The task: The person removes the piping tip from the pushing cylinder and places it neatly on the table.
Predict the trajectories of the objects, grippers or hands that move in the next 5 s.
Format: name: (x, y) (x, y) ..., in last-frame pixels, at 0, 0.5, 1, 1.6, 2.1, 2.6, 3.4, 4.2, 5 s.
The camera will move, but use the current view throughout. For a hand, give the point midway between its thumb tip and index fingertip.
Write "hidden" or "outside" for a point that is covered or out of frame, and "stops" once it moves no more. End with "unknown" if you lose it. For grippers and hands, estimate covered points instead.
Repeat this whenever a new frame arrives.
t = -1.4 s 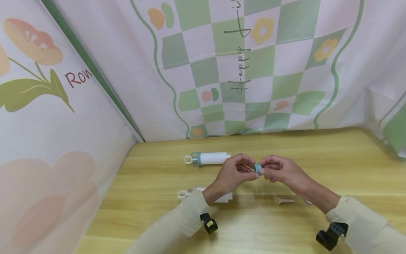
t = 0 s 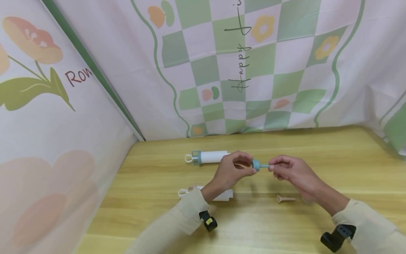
teal screw ring: (256, 165) (259, 166) (260, 166) (258, 165) (258, 164) (257, 163) (258, 164) (262, 163) (281, 153)
teal piping tip: (264, 166) (265, 165) (263, 165) (253, 164) (252, 163) (251, 162) (252, 163) (254, 162) (260, 156)
right hand: (278, 165) (277, 165) (274, 165) (271, 164) (271, 163) (271, 159) (268, 162) (273, 159) (292, 150)

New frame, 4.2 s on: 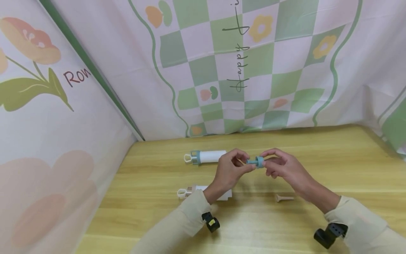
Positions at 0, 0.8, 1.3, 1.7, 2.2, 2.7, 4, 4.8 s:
teal screw ring: (260, 162) (280, 153) (288, 150) (290, 150) (291, 150) (289, 154) (289, 157) (289, 158)
teal piping tip: (252, 162) (259, 155) (265, 152) (270, 151) (277, 151) (275, 154) (274, 159) (272, 160)
left hand: (261, 163) (264, 157) (270, 155) (275, 154) (280, 155) (277, 158) stops
right hand: (271, 159) (290, 149) (297, 147) (298, 149) (298, 149) (296, 153) (296, 157) (298, 159)

